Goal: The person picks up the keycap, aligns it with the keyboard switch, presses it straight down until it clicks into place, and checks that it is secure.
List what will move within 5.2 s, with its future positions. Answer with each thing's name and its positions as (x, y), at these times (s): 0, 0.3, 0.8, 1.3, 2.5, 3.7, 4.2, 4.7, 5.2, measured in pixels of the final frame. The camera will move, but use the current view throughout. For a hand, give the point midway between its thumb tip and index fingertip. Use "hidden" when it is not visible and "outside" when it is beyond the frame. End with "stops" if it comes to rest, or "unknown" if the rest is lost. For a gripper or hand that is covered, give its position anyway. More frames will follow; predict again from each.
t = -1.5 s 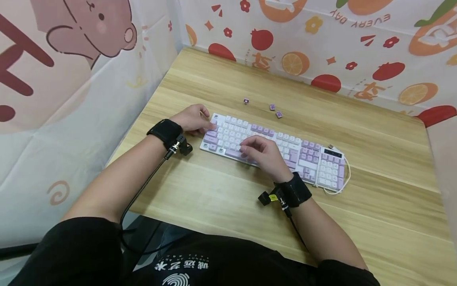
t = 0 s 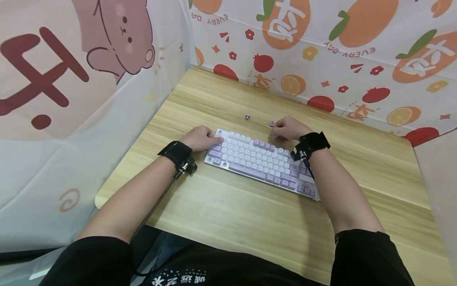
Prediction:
purple keycap: (274, 129) (272, 130) (258, 140) hidden (213, 156) stops
purple keycap: (271, 123) (271, 123) (271, 123) (271, 123) (271, 123) (271, 123) (271, 123) (272, 127) (273, 133)
left hand: (204, 142) (204, 133) (244, 143) (247, 145) (201, 151) (196, 155) (201, 157) (199, 159) (202, 153)
right hand: (262, 134) (256, 127) (244, 135) (242, 140) (238, 162) (234, 166) (247, 145) (260, 126) (256, 129)

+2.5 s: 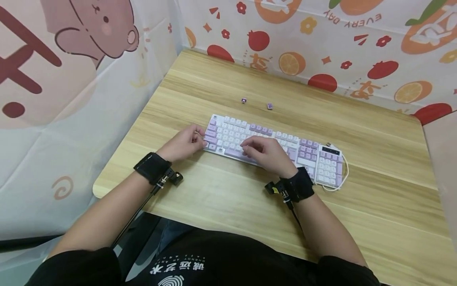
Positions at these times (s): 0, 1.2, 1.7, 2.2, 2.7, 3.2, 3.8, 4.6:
purple keycap: (270, 106) (270, 106) (270, 106) (268, 111) (266, 116) (257, 137) (244, 135) (227, 147)
left hand: (193, 139) (188, 143) (193, 145) (191, 147) (193, 141) (240, 137) (235, 132) (204, 134)
right hand: (230, 148) (227, 153) (240, 130) (255, 111) (248, 113) (246, 124) (230, 134) (214, 148)

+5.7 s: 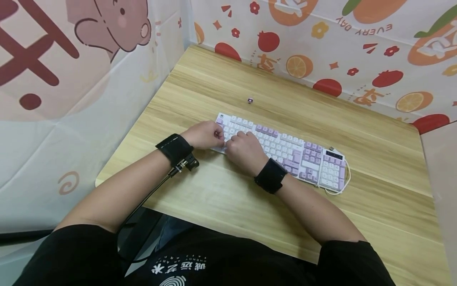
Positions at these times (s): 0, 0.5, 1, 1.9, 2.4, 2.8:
left hand: (209, 144) (209, 143) (208, 143) (211, 145) (211, 135) (230, 103)
right hand: (220, 149) (221, 149) (219, 149) (219, 147) (219, 149) (232, 152)

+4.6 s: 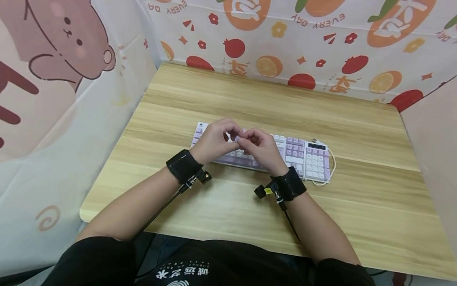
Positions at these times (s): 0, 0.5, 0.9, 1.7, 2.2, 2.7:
purple keycap: (238, 139) (201, 120) stops
left hand: (231, 141) (194, 121) stops
right hand: (228, 141) (230, 149) (232, 154) (231, 156) stops

